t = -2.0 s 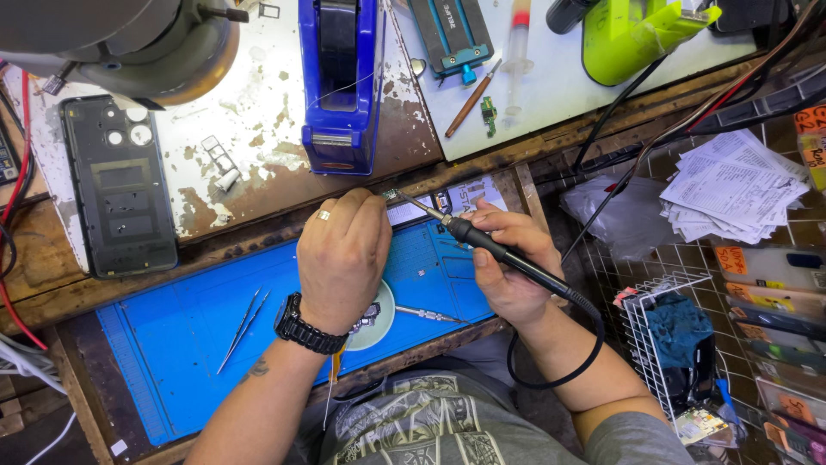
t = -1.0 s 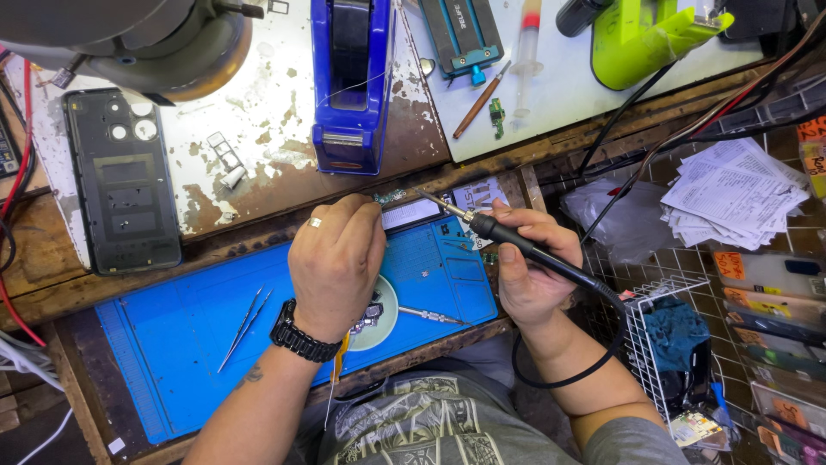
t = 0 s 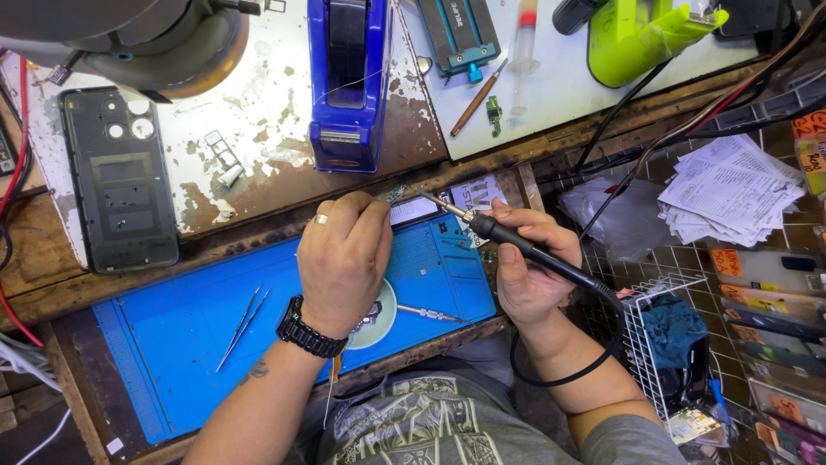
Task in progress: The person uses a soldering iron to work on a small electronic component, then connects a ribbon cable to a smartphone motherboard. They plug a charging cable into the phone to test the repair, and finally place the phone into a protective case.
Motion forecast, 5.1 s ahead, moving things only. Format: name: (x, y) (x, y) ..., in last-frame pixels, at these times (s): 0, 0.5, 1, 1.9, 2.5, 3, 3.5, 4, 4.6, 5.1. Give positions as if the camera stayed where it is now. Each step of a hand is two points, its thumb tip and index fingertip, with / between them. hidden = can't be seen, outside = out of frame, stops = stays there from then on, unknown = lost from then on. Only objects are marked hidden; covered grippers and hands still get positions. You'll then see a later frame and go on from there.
soldering iron: (501, 232) (489, 242) (488, 241) stops
right hand: (503, 248)/(528, 229) (494, 258)/(517, 239) (487, 256)/(512, 238) (481, 255)/(503, 235) stops

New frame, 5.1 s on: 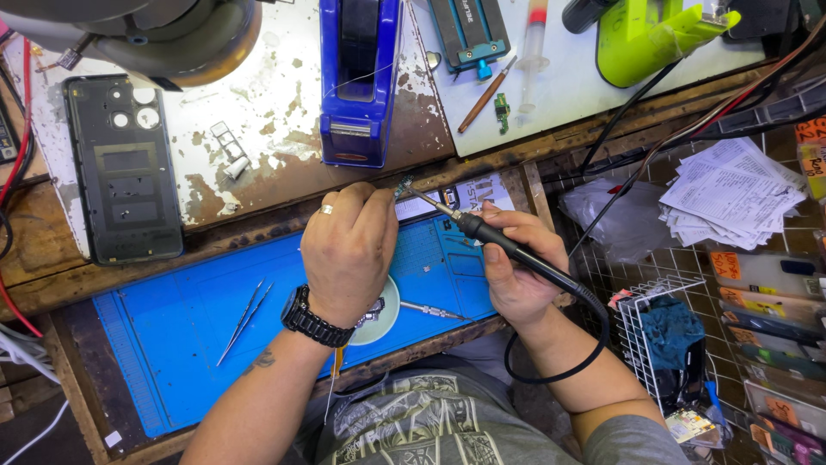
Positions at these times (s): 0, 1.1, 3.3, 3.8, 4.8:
soldering iron: (489, 234) (566, 186) hidden outside hidden
small teal circuit board: (401, 187) (370, 210) (338, 231) (349, 245) (444, 365)
left hand: (393, 204)/(387, 192) (362, 248)/(372, 237) (336, 245)/(312, 224) (343, 256)/(321, 239) (428, 383)/(420, 380)
right hand: (488, 249)/(511, 230) (609, 202)/(595, 185) unknown

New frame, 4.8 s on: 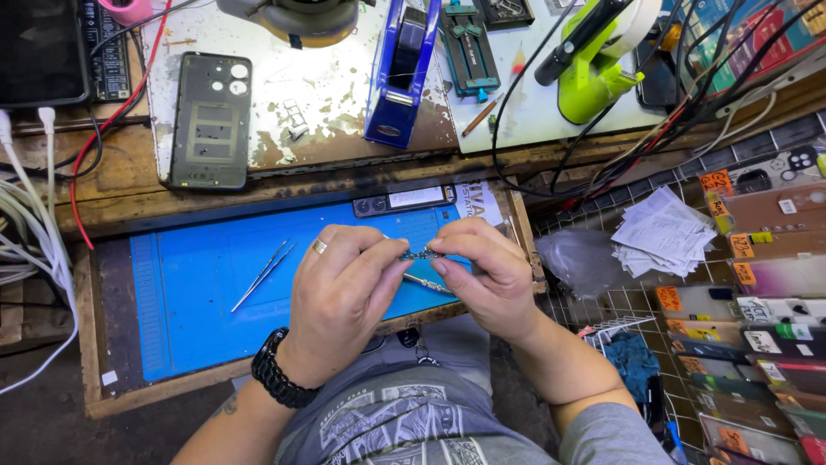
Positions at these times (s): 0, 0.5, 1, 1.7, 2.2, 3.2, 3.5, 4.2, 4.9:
small teal circuit board: (419, 254) (418, 274) (410, 281) (405, 282) (404, 279) (373, 281) (373, 285) (424, 266) (442, 242)
left hand: (406, 266)/(402, 244) (398, 281)/(398, 284) (391, 284)/(397, 292) (403, 302)/(397, 276) (400, 295)/(394, 278) (364, 294)/(359, 277) (361, 298)/(360, 282) (225, 303)/(217, 291) (309, 286)/(298, 270)
right hand: (436, 266)/(437, 245) (436, 276)/(428, 260) (426, 284)/(418, 274) (421, 282)/(415, 272) (416, 281)/(409, 265) (389, 280)/(383, 258) (387, 273)/(372, 271) (432, 266)/(421, 256) (437, 252)/(431, 249)

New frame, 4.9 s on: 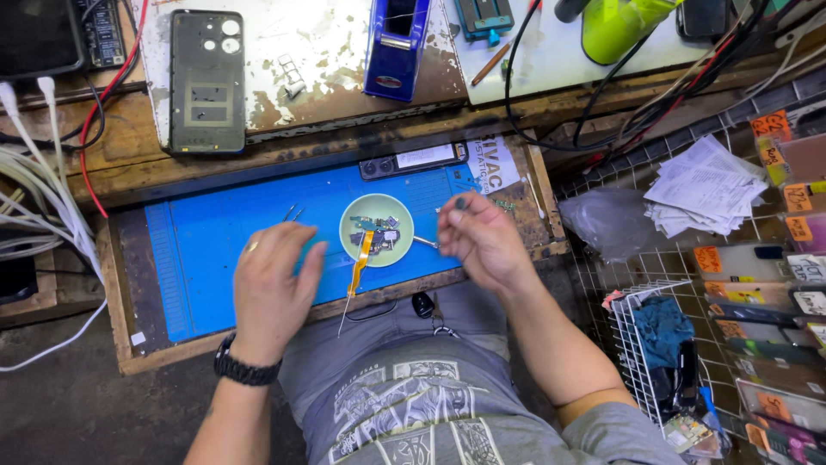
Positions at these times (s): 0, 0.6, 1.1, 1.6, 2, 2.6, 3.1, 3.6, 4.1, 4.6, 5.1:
small teal circuit board: (461, 204) hidden hidden hidden hidden (522, 242) (543, 197) (469, 275) (427, 303) (418, 309) (424, 312)
opened black smartphone: (413, 160) (413, 160) (413, 160) (413, 160) (413, 160) (446, 184) (473, 170) (440, 327) (427, 348) (426, 353) (426, 358)
wooden drawer with blue mat: (329, 243) (329, 243) (333, 245) (335, 261) (343, 266) (333, 265) stops
left hand: (323, 251)/(312, 235) (395, 261)/(357, 195) (335, 315)/(309, 295) (326, 342)/(313, 322) (341, 362)/(326, 336) (438, 214)/(446, 164) (476, 206)/(471, 126) (459, 328)/(419, 265) (428, 339)/(407, 293) (425, 341)/(406, 298) (410, 330)/(402, 298)
right hand: (455, 215)/(450, 212) (457, 167)/(461, 154) (459, 229)/(464, 223) (474, 264)/(479, 256) (485, 284)/(490, 271) (521, 249)/(516, 239) (543, 211)/(558, 190) (475, 279)/(475, 268) (444, 304)/(437, 294) (433, 310)/(423, 300) (426, 320)/(416, 301)

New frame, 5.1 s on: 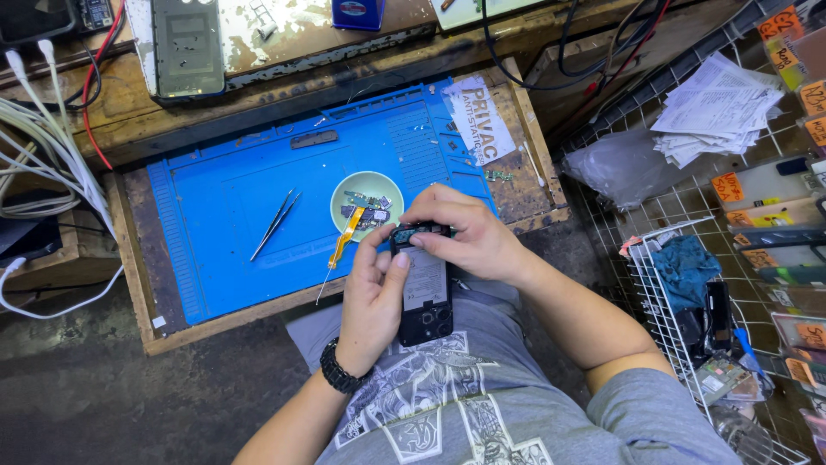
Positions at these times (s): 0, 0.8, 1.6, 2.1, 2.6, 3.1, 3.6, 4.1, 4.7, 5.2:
small teal circuit board: (416, 234) (415, 241) (407, 240) (405, 244) (405, 244) (402, 245) (402, 245) (403, 247) (400, 243) (397, 240)
left hand: (405, 258)/(396, 229) (398, 249)/(400, 239) (398, 257)/(392, 230) (392, 264)/(388, 231) (394, 267)/(386, 233) (391, 264)/(388, 237) (392, 258)/(389, 241) (396, 261)/(391, 245) (382, 270)/(368, 241) (382, 262)/(374, 250)
right hand: (418, 242)/(407, 224) (425, 244)/(413, 227) (417, 240)/(410, 233) (410, 257)/(404, 236) (400, 257)/(406, 236) (398, 255)/(406, 234) (395, 258)/(398, 238) (398, 260)/(400, 243) (398, 256)/(394, 237) (394, 245)/(391, 233)

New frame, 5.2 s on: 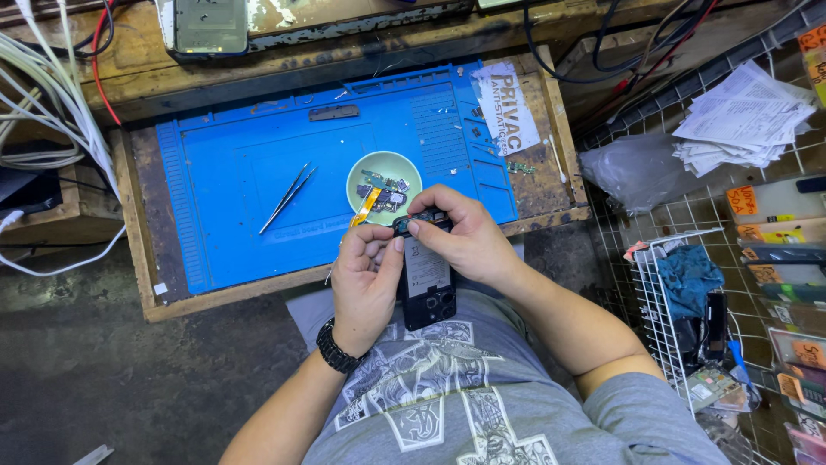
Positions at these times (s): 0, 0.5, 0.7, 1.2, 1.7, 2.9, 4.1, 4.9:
left hand: (398, 244)/(390, 231) (401, 241)/(395, 235) (402, 243)/(396, 232) (396, 234)/(391, 219) (397, 228)/(401, 219) (399, 231)/(399, 228) (412, 231)/(413, 223) (413, 233)/(414, 223)

